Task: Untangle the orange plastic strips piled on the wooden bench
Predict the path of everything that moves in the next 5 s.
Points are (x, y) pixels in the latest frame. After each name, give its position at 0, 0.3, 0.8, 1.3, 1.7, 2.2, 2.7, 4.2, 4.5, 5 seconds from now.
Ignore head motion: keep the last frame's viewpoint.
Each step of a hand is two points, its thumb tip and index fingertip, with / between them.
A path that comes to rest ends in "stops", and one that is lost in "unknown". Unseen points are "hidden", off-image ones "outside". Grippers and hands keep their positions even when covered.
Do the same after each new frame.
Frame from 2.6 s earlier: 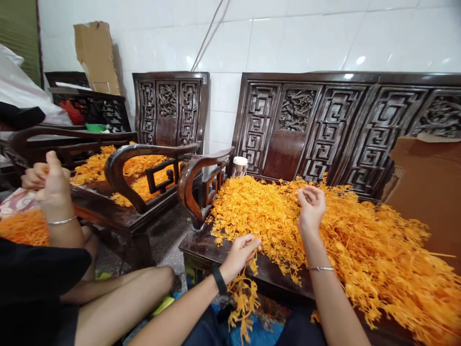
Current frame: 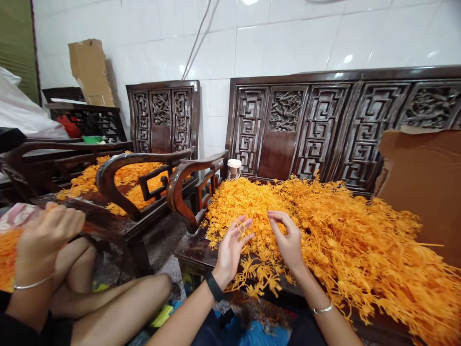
tangled bunch of orange plastic strips: (259, 274) (255, 275) (247, 284) (256, 271) (262, 265) (262, 265) (260, 267) (251, 267) (233, 262) (257, 283)
left hand: (237, 227)/(244, 218) (238, 228)/(243, 216) (245, 232)/(246, 221) (249, 242)/(252, 240) (250, 239)/(249, 240) (248, 241)/(245, 242) (247, 241)/(243, 243) (230, 233)/(245, 224) (242, 239)/(245, 248) (265, 287)/(263, 285)
right hand: (272, 221)/(267, 218) (261, 235)/(259, 228) (244, 253)/(248, 258) (262, 235)/(263, 240) (264, 233)/(267, 237) (265, 233)/(265, 237) (264, 232)/(265, 237) (262, 262)/(253, 258) (278, 244)/(270, 241) (256, 245)/(247, 232)

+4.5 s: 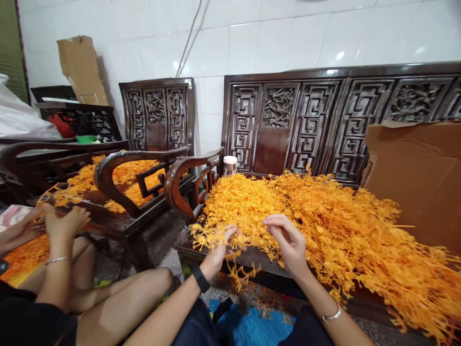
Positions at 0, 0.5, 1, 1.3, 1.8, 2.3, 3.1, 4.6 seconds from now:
tangled bunch of orange plastic strips: (229, 250) (250, 267) (249, 273) (242, 282) (245, 282) (240, 277) (233, 271) (244, 271)
left hand: (237, 229)/(240, 237) (258, 271)/(256, 270) (260, 274)/(256, 262) (247, 250)/(255, 237) (248, 230)/(255, 235) (244, 244)/(249, 248) (238, 228)/(244, 236) (251, 228)/(255, 233)
right hand: (269, 230)/(261, 228) (250, 233)/(241, 222) (248, 232)/(252, 229) (251, 228)/(256, 226) (256, 208)/(258, 211) (269, 180)/(272, 177) (245, 213)/(248, 224) (264, 186)/(268, 187)

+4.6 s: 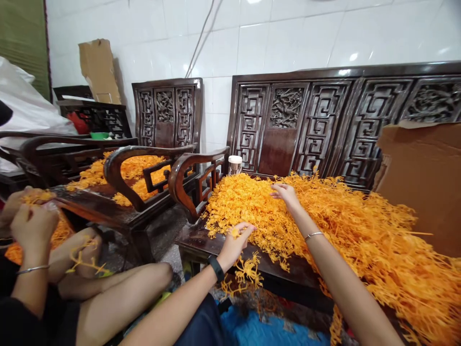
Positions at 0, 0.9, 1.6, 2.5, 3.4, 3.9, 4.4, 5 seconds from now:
tangled bunch of orange plastic strips: (243, 270) (246, 267) (258, 275) (249, 270) (247, 256) (248, 275) (248, 276) (253, 294)
left hand: (253, 226)/(257, 232) (249, 216)/(250, 221) (264, 226)/(268, 238) (249, 215)/(252, 221) (248, 207)/(250, 212) (264, 232)/(265, 237) (270, 239)/(264, 247) (261, 225)/(261, 245)
right hand: (268, 185)/(273, 186) (248, 200)/(255, 202) (266, 187)/(270, 184) (241, 204)/(246, 208) (246, 189)/(247, 194) (261, 191)/(266, 181) (242, 233)/(244, 230) (262, 189)/(266, 192)

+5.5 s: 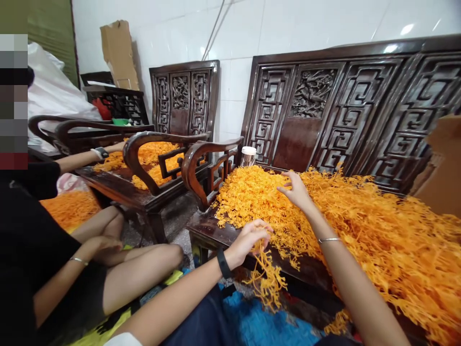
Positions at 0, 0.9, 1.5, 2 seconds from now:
tangled bunch of orange plastic strips: (267, 278) (269, 246) (264, 252) (258, 263)
left hand: (270, 234)/(272, 231) (262, 220)/(260, 205) (258, 219)/(259, 220) (259, 214)/(261, 214)
right hand: (275, 185)/(281, 176) (258, 215)/(258, 215) (264, 211)/(266, 209) (258, 220)/(258, 219)

